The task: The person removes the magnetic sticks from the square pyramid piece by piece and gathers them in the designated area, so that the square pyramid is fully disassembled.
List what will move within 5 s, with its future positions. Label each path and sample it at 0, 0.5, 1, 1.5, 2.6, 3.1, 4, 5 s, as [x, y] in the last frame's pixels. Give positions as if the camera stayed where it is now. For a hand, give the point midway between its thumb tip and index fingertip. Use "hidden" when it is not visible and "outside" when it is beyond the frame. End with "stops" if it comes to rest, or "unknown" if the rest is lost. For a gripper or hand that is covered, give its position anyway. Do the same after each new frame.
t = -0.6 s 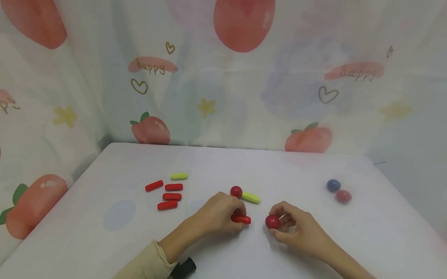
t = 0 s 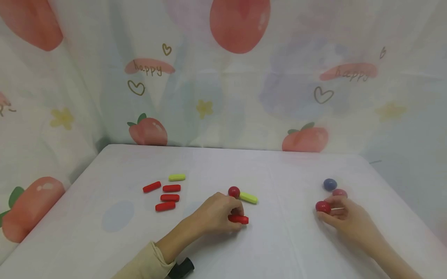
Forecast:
red magnetic ball: [323, 208] [339, 205] stops
red magnetic ball: hidden hidden hidden [234, 232] [252, 225] [252, 226] stops
red magnetic stick: [238, 219] [239, 220] [239, 220] [245, 214] [237, 219] [235, 218] [186, 196] [145, 202]
red magnetic stick: hidden hidden hidden [236, 210] [245, 209] [243, 210] stops
left hand: [249, 221] [249, 221] [250, 221] [255, 216] [245, 221] [247, 222] [199, 198] [158, 200]
right hand: [328, 207] [345, 205] [352, 203] [344, 202] [258, 227] [257, 228] stops

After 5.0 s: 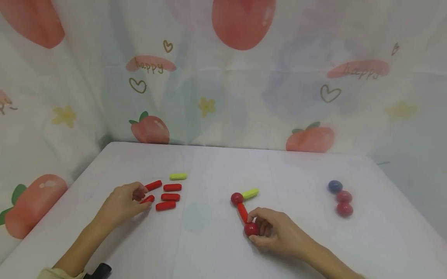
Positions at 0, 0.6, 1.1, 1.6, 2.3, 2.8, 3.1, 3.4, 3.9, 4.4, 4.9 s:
red magnetic ball: [251, 229] [251, 240] [255, 239] [256, 231] [288, 224] [338, 212] [361, 207] [360, 211] stops
red magnetic ball: [237, 199] hidden hidden hidden hidden hidden hidden hidden hidden hidden [247, 234]
red magnetic stick: [243, 213] [237, 223] [241, 228] [239, 226] [236, 223] [236, 223] [236, 222] [236, 223] [236, 224] [245, 223] [249, 221]
yellow magnetic stick: [250, 194] [238, 200] [234, 202] [226, 200] hidden hidden hidden hidden hidden hidden [237, 216]
left hand: [159, 200] [245, 221] [254, 231] [252, 229] [249, 226] [249, 225] [250, 225] [250, 225] [250, 226] [258, 224] [260, 223]
right hand: [256, 232] [256, 239] [261, 241] [263, 233] [295, 225] [344, 214] [366, 207] [367, 210] [369, 210] [349, 206] [290, 226]

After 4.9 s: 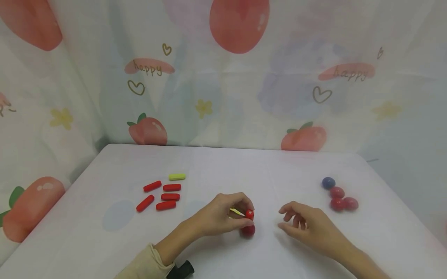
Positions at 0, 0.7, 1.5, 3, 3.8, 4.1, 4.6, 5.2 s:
red magnetic ball: [247, 229] [249, 229] [250, 228] [264, 219] [265, 222] [266, 223] [262, 218] [264, 216]
red magnetic stick: [249, 215] [236, 216] [230, 210] [142, 216] stops
yellow magnetic stick: [237, 212] [244, 212] [253, 210] [259, 203] [247, 218] [247, 220] [244, 214] [245, 213]
left hand: [259, 219] [242, 215] [240, 213] [154, 217] [244, 216] [250, 220] [253, 216] [255, 215]
right hand: [287, 220] [255, 230] [256, 229] [269, 220] [268, 226] [269, 226] [268, 220] [268, 218]

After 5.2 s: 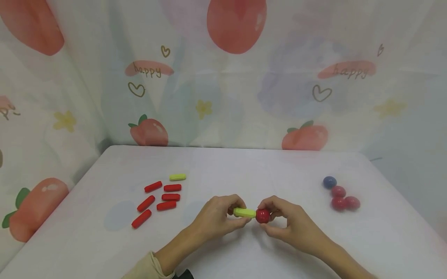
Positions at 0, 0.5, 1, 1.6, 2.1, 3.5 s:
red magnetic ball: [263, 215] [256, 221] [249, 227] [270, 219] [305, 215] [360, 212]
yellow magnetic stick: [244, 213] [237, 219] [229, 229] [189, 214] [162, 213] hidden
left hand: [254, 215] [247, 223] [239, 231] [200, 217] [174, 215] [194, 216]
right hand: [267, 218] [261, 223] [254, 230] [275, 221] [309, 217] [362, 213]

